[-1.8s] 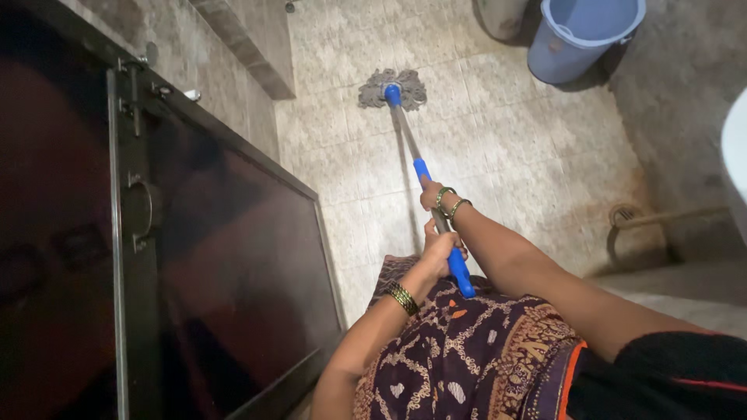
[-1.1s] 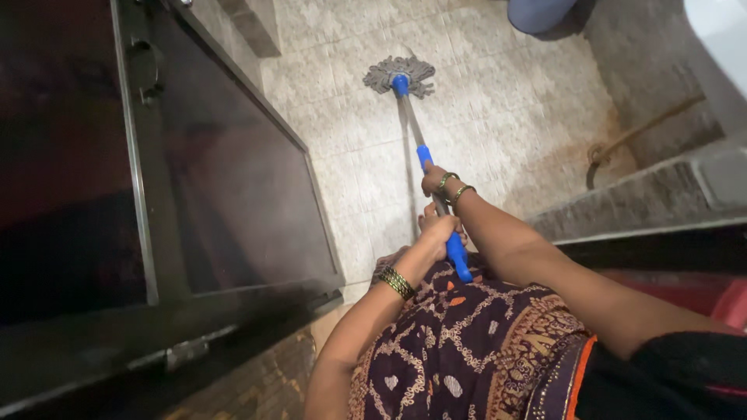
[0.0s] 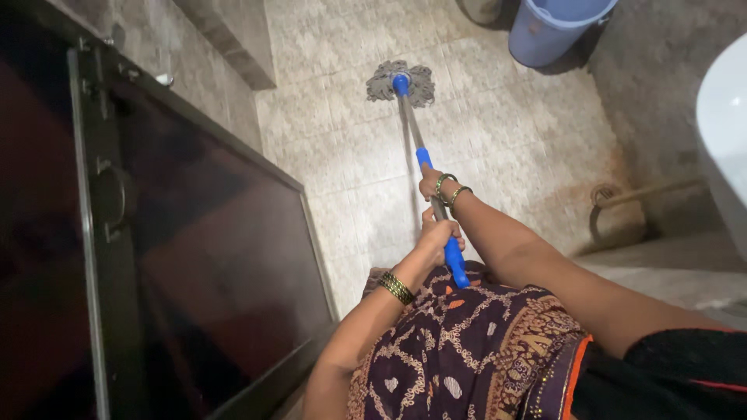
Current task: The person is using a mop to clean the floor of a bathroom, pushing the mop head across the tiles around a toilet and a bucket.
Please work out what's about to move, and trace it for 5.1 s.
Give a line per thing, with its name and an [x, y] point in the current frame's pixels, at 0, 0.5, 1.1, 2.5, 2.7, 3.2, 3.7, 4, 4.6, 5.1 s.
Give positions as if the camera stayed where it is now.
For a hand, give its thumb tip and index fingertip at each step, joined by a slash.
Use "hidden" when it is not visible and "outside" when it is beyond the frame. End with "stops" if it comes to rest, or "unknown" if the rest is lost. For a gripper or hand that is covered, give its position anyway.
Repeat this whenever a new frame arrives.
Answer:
string mop with blue and steel handle: [420, 148] [425, 145] [420, 151] [426, 149] [427, 146] [429, 145] [427, 151] [426, 156] [428, 162] [425, 152]

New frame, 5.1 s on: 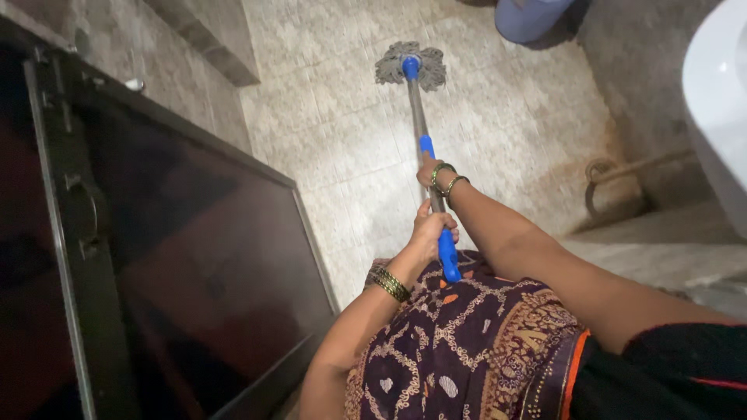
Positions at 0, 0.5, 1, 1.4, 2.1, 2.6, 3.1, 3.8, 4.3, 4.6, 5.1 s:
string mop with blue and steel handle: [425, 136] [437, 133] [427, 136] [428, 143] [433, 140] [429, 132] [434, 127] [427, 132] [424, 133] [429, 127] [428, 121]
right hand: [426, 181]/[430, 152] [433, 178]/[439, 144] [428, 179]/[431, 157] [430, 186]/[433, 164] [428, 180]/[436, 159] [433, 177]/[437, 145] [438, 173]/[440, 148] [430, 173]/[435, 145] [429, 175]/[429, 155] [430, 170]/[434, 142] [431, 163]/[436, 137]

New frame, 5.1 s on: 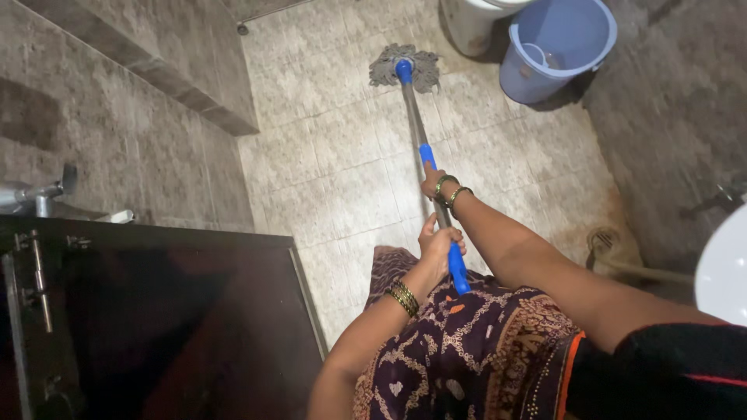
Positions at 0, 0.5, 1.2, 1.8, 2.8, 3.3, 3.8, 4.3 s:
string mop with blue and steel handle: [424, 145] [425, 147] [420, 153] [423, 145] [431, 132] [423, 139] [412, 151] [411, 155]
right hand: [427, 185]/[431, 160] [431, 191]/[432, 160] [423, 191]/[425, 166] [425, 187]/[428, 152] [432, 179]/[436, 146] [426, 182]/[430, 154] [417, 189]/[419, 163] [418, 192]/[417, 165]

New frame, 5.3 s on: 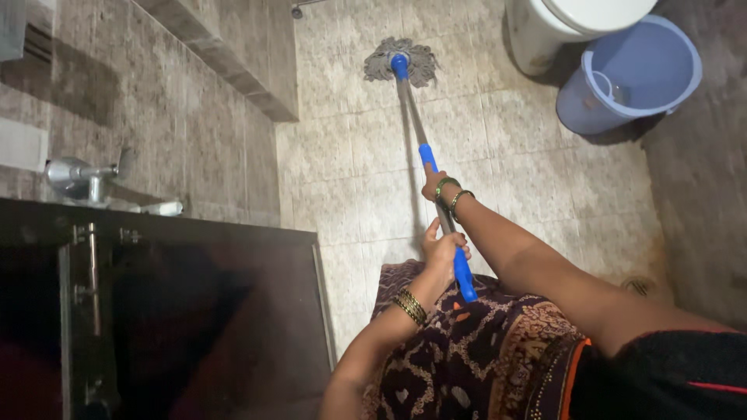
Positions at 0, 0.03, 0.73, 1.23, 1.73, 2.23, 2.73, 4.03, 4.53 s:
string mop with blue and steel handle: [424, 146] [424, 145] [417, 147] [412, 159] [411, 163] [404, 154] [400, 147] [399, 164] [394, 161]
left hand: [463, 241]/[438, 218] [463, 241]/[438, 218] [456, 239]/[430, 218] [450, 243]/[428, 222] [455, 239]/[442, 222] [451, 239]/[424, 221] [447, 235]/[422, 214] [442, 237]/[417, 222] [441, 237]/[425, 220]
right hand: [429, 190]/[430, 159] [429, 190]/[431, 159] [425, 191]/[425, 163] [417, 198]/[417, 174] [419, 199]/[415, 182] [416, 193]/[412, 174] [412, 188]/[408, 160] [408, 198]/[406, 177] [406, 199]/[401, 178]

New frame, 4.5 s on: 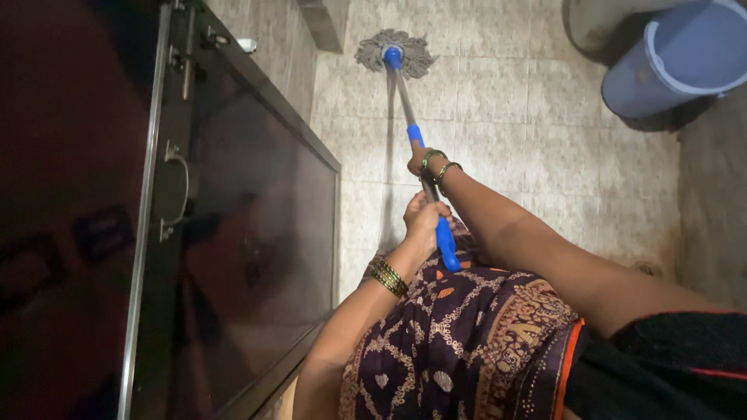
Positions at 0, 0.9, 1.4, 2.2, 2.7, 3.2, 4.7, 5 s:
string mop with blue and steel handle: [413, 126] [407, 103] [410, 97] [414, 113] [415, 121] [416, 116] [425, 109] [431, 115]
left hand: [447, 209]/[434, 190] [442, 194]/[419, 175] [444, 190]/[421, 171] [450, 202]/[427, 180] [451, 204]/[430, 184] [451, 205]/[428, 182] [459, 201]/[440, 175] [463, 204]/[443, 178]
right hand: [419, 168]/[418, 147] [415, 150]/[415, 126] [418, 148]/[418, 119] [424, 159]/[422, 139] [422, 165]/[421, 146] [424, 163]/[423, 144] [430, 161]/[431, 130] [433, 164]/[433, 140]

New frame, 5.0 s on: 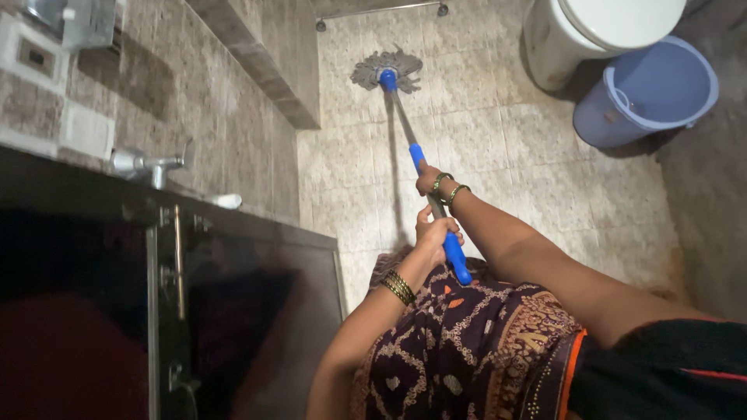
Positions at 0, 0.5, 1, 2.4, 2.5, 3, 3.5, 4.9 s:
string mop with blue and steel handle: [414, 146] [419, 150] [419, 149] [426, 139] [426, 141] [427, 147] [428, 151] [435, 137]
right hand: [421, 191]/[418, 169] [423, 195]/[422, 176] [423, 189]/[422, 174] [429, 185]/[429, 161] [429, 186]/[429, 161] [429, 191]/[429, 172] [429, 195]/[429, 176] [436, 185]/[437, 160]

